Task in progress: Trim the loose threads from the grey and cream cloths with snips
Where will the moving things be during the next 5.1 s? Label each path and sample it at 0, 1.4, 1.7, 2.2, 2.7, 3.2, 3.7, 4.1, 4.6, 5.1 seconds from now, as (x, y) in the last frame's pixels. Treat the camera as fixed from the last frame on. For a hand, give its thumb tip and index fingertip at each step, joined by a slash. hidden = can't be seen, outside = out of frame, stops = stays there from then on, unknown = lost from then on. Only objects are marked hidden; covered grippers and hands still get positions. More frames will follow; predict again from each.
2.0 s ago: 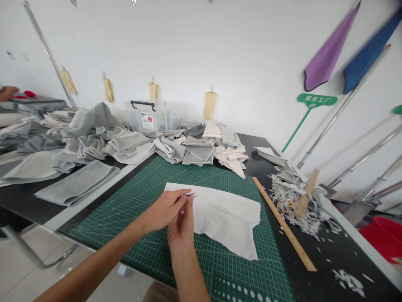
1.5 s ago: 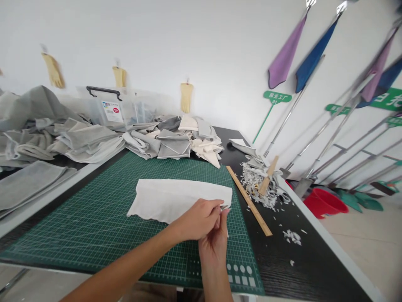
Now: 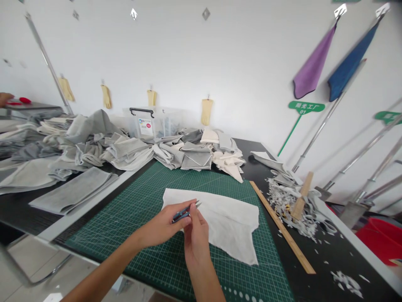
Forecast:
blue-handled thread snips: (185, 212) (145, 192) (147, 191) (154, 200) (156, 197) (155, 198) (154, 201) (152, 198) (149, 200) (151, 202)
pale grey cloth: (217, 219) (133, 149) (118, 186) stops
cream cloth: (210, 137) (210, 137) (210, 137) (210, 137) (208, 136) (218, 118) (246, 165) (218, 156) (204, 235) (204, 235)
left hand: (190, 220)/(197, 201) (142, 195)/(148, 186) (143, 196)/(148, 188) (151, 204)/(160, 193) (152, 201)/(161, 190) (152, 203)/(159, 191) stops
right hand: (192, 205)/(186, 206) (140, 121)/(139, 124) (169, 146)/(168, 141) (206, 166)/(204, 158) (211, 139)/(212, 134) (232, 81)/(232, 81) (234, 71)/(247, 73) (226, 97)/(223, 114) (228, 176)/(223, 175) (238, 252)/(237, 245)

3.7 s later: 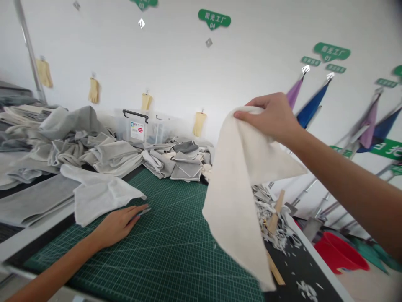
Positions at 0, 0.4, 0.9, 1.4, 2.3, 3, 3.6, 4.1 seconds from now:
cream cloth: (242, 189) (226, 182) (192, 250) stops
right hand: (237, 112)/(245, 112) (237, 141)/(231, 149) (218, 191)/(213, 189) (224, 266)/(223, 260) (288, 265)/(286, 265) (261, 272)/(259, 265) (234, 261)/(228, 252) (233, 254)/(225, 249)

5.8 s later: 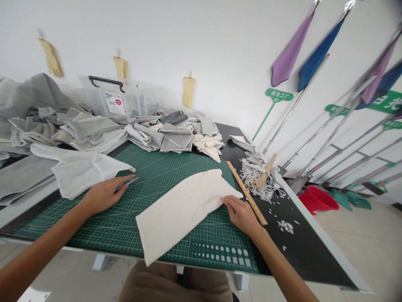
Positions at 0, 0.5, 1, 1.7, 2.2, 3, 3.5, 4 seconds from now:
blue-handled thread snips: (126, 184) (126, 183) (173, 201) (143, 186) (142, 186) (179, 184) (199, 183) (201, 187)
left hand: (129, 186)/(134, 175) (129, 185)/(134, 174) (173, 206)/(182, 190) (151, 188)/(151, 174) (149, 188)/(150, 175) (158, 183)/(169, 187) (205, 187)/(206, 184) (204, 189)/(208, 180)
right hand: (227, 204)/(221, 202) (230, 203)/(227, 205) (255, 201)/(252, 202) (282, 197)/(281, 198) (276, 194)/(275, 193) (218, 193)/(212, 188) (223, 181)/(221, 180) (205, 186)/(201, 188)

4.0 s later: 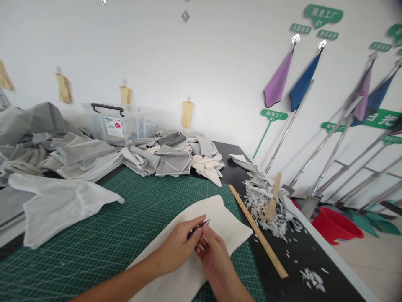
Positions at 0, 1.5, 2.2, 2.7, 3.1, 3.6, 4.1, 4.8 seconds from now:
blue-handled thread snips: (199, 226) (203, 231) (203, 231) (221, 216) (211, 210) (148, 249) (195, 271) (194, 222)
left hand: (202, 231)/(207, 216) (200, 240)/(205, 218) (200, 241)/(205, 218) (223, 222)/(226, 206) (213, 215)/(220, 205) (139, 266)/(152, 234) (189, 292)/(201, 256) (191, 231)/(197, 212)
right hand: (204, 227)/(198, 229) (206, 228)/(203, 226) (205, 229)/(203, 229) (224, 214)/(223, 212) (214, 206)/(211, 204) (147, 246)/(141, 252) (195, 271)/(193, 264) (195, 221)/(191, 219)

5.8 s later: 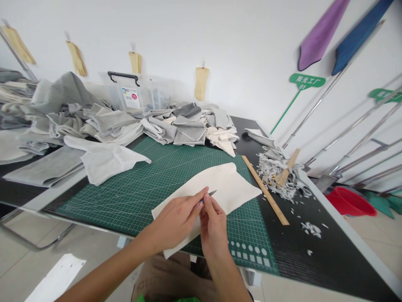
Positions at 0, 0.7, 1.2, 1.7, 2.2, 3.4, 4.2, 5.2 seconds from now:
blue-handled thread snips: (206, 198) (219, 186) (192, 185) (192, 195) (201, 196) (220, 183) (189, 191) (219, 179)
left hand: (201, 204)/(210, 189) (215, 191)/(224, 179) (188, 192)/(195, 178) (186, 206)/(194, 187) (196, 205)/(204, 188) (216, 188)/(224, 179) (184, 200)/(191, 181) (216, 185)/(224, 175)
right hand: (206, 196)/(203, 196) (218, 184)/(215, 182) (193, 184)/(190, 184) (191, 194)/(188, 196) (201, 195)/(197, 195) (219, 181)/(217, 180) (189, 189)/(185, 191) (220, 178)/(216, 177)

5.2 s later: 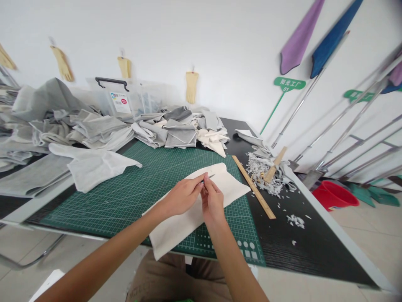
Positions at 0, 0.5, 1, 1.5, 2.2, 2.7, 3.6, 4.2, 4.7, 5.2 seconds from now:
blue-handled thread snips: (207, 179) (178, 188) (195, 194) (203, 185) (202, 175) (203, 177) stops
left hand: (203, 184)/(211, 174) (174, 195)/(181, 181) (190, 202)/(198, 186) (199, 191)/(208, 180) (204, 180)/(208, 166) (202, 185)/(205, 170) (200, 184)/(202, 174) stops
right hand: (207, 177)/(204, 177) (178, 185)/(175, 186) (194, 193)/(191, 191) (203, 183)/(199, 183) (205, 172)/(202, 173) (205, 176)/(203, 173) stops

